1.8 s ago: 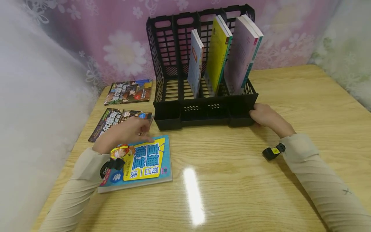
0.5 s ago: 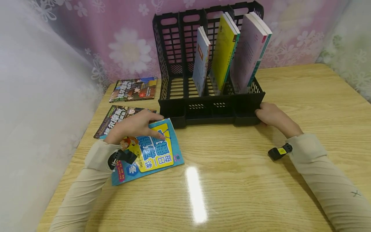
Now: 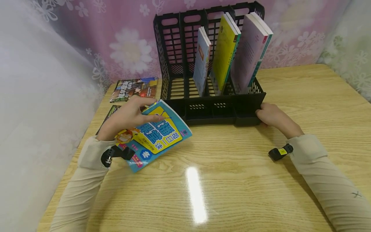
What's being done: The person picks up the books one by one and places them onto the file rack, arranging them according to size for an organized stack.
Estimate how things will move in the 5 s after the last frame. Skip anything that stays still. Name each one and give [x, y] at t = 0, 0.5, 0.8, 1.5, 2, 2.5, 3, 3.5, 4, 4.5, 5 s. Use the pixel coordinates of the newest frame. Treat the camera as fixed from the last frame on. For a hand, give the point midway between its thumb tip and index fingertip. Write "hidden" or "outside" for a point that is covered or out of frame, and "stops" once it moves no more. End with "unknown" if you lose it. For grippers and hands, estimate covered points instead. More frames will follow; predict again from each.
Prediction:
blue and yellow book: [152, 134] [160, 126] [164, 113] [168, 84] [172, 74] [168, 65] [171, 58] [174, 57] [183, 50] [200, 45] [201, 62]
left hand: [167, 117] [170, 106] [164, 91] [157, 58] [156, 50] [152, 42] [155, 36] [162, 33] [179, 30] [204, 37] [211, 51]

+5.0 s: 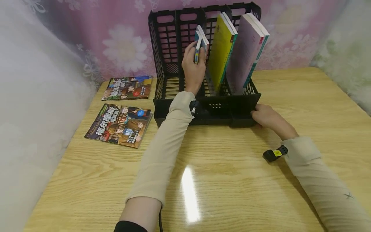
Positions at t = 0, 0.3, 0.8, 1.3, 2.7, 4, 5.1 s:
comic book with red badge: [128, 88] [128, 88] [128, 88] [128, 88] [128, 88] [128, 90] [130, 102]
left hand: [207, 50] [206, 54] [204, 74] [201, 68] [177, 59] [150, 99] [144, 113]

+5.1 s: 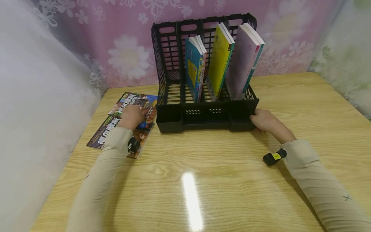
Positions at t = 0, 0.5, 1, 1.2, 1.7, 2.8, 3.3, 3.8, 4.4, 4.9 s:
comic book with red badge: [134, 107] [134, 106] [136, 102] [137, 101] [134, 99] [126, 78] [117, 54] [119, 39] [131, 35] [162, 48]
left hand: [147, 118] [146, 107] unknown

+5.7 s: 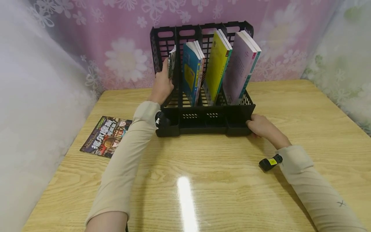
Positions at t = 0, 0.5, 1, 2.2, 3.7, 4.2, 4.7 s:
comic book with blue badge: [114, 137] [114, 137] [114, 137] [114, 137] hidden hidden [123, 136]
left hand: [174, 69] [181, 80] [181, 77] [178, 79] unknown

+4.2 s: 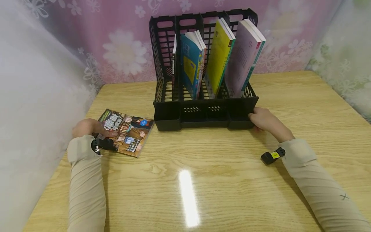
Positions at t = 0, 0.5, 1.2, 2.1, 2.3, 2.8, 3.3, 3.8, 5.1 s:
comic book with blue badge: hidden [123, 131] [123, 117] [119, 98] [117, 92] [111, 81] [125, 62] [147, 53] [170, 61]

